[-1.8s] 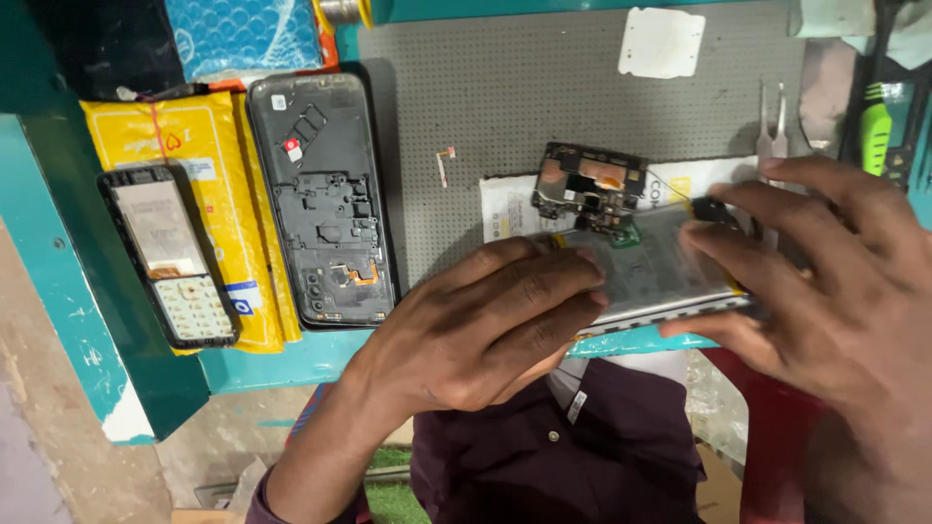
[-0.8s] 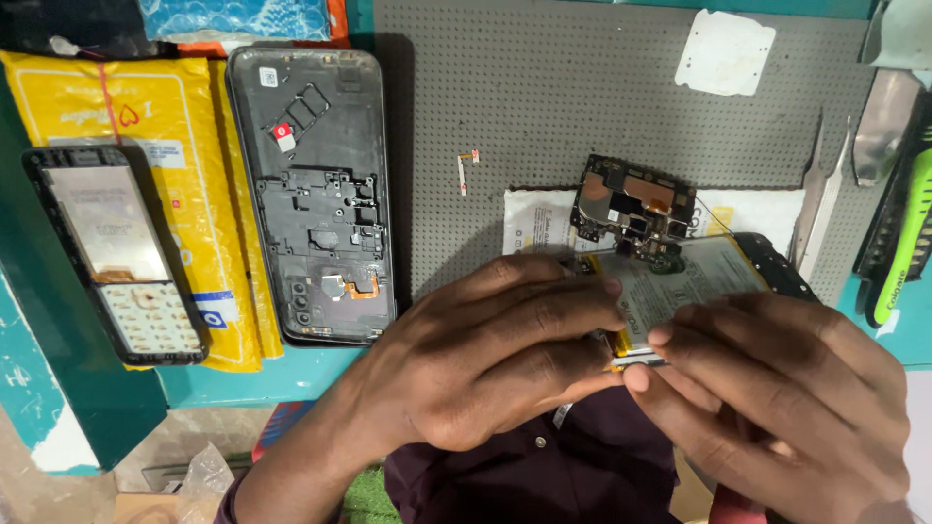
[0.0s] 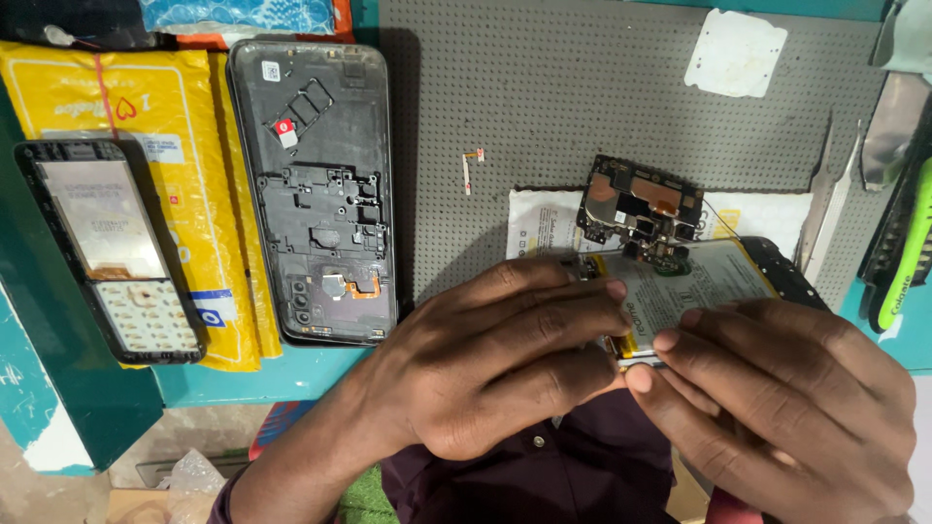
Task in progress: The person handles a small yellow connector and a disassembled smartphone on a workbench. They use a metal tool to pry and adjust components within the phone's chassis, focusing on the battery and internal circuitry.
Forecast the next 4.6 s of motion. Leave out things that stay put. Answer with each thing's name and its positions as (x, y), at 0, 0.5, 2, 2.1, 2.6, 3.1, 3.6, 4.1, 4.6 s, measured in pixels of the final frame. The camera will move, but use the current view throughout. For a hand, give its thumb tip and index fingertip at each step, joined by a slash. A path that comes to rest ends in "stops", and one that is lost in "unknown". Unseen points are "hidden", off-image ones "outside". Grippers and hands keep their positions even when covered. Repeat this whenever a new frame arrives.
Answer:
opened smartphone chassis with battery: (670, 303) (670, 309) (679, 317) (677, 318) (665, 317) (661, 320) (660, 319) (652, 337) (650, 341)
left hand: (598, 381)/(599, 352) (606, 386)/(597, 361) (569, 409)/(624, 374) (570, 405)/(623, 371) (585, 396)/(616, 363) (576, 405)/(607, 372) (579, 406)/(610, 369) (581, 408)/(613, 383) (581, 412)/(601, 385)
right hand: (649, 408)/(636, 380) (655, 410)/(630, 377) (682, 420)/(650, 367) (685, 425)/(652, 370) (678, 431)/(651, 366) (659, 409)/(657, 355) (681, 416)/(649, 365) (655, 400)/(647, 368) (638, 387)/(652, 364)

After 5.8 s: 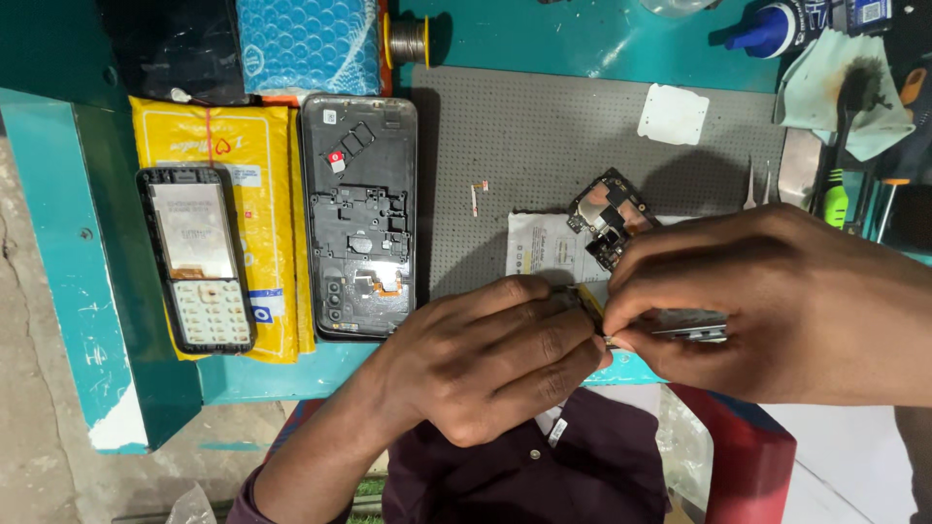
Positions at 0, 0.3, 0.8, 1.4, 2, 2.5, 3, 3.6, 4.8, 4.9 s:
right hand: (640, 348)/(621, 329) (636, 352)/(621, 331) (630, 358)/(626, 332) (626, 355)/(622, 336) (627, 353)/(624, 344) (646, 348)/(637, 337) (645, 347)/(642, 343) (645, 348)/(646, 348) (642, 351)/(628, 333) (643, 357)/(628, 336)

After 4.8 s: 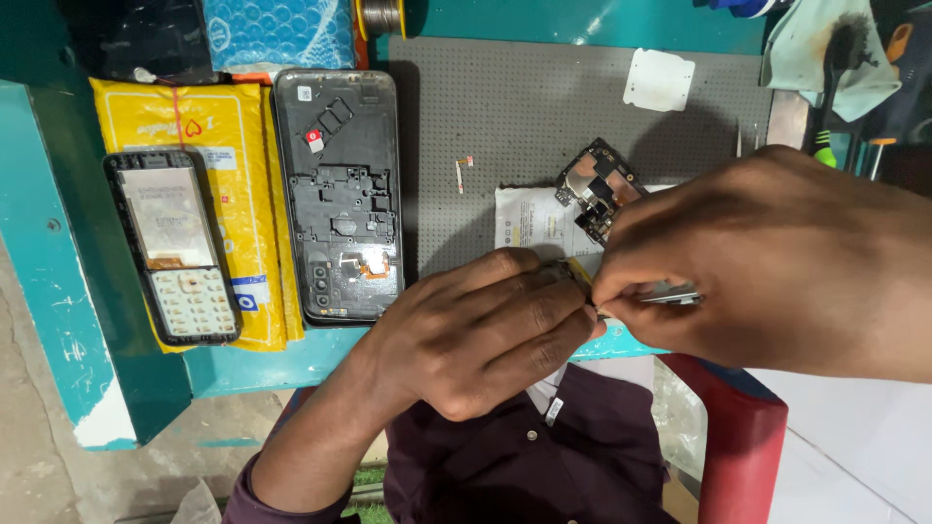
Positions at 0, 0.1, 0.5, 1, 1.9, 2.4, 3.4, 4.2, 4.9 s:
left hand: (566, 330)/(590, 307) (565, 329)/(591, 307) (561, 334)/(590, 312) (565, 342)/(581, 321) (558, 331)/(585, 308) (576, 353)/(568, 328) (569, 351)/(566, 330) stops
right hand: (633, 323)/(619, 304) (634, 328)/(618, 307) (638, 322)/(615, 304) (632, 323)/(617, 309) (642, 339)/(610, 283) (637, 335)/(645, 323) (637, 377)/(623, 348) (637, 374)/(598, 353) (637, 379)/(602, 358)

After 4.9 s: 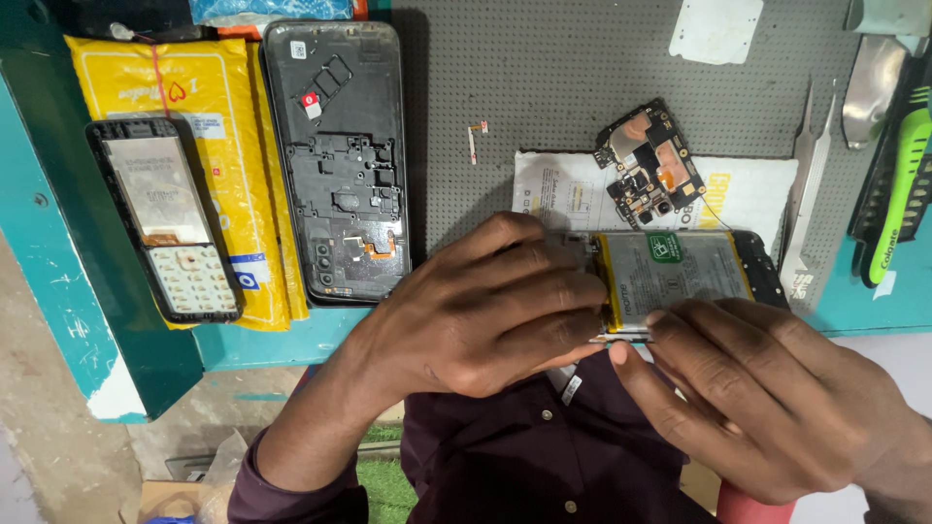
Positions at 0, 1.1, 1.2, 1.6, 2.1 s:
left hand: (592, 346)/(594, 317) (590, 345)/(594, 319) (591, 341)/(587, 317) (593, 346)/(590, 320) (566, 354)/(575, 324)
right hand: (666, 369)/(629, 346) (668, 345)/(656, 333) (663, 353)/(645, 339) (655, 359)/(634, 343) (651, 335)/(638, 329)

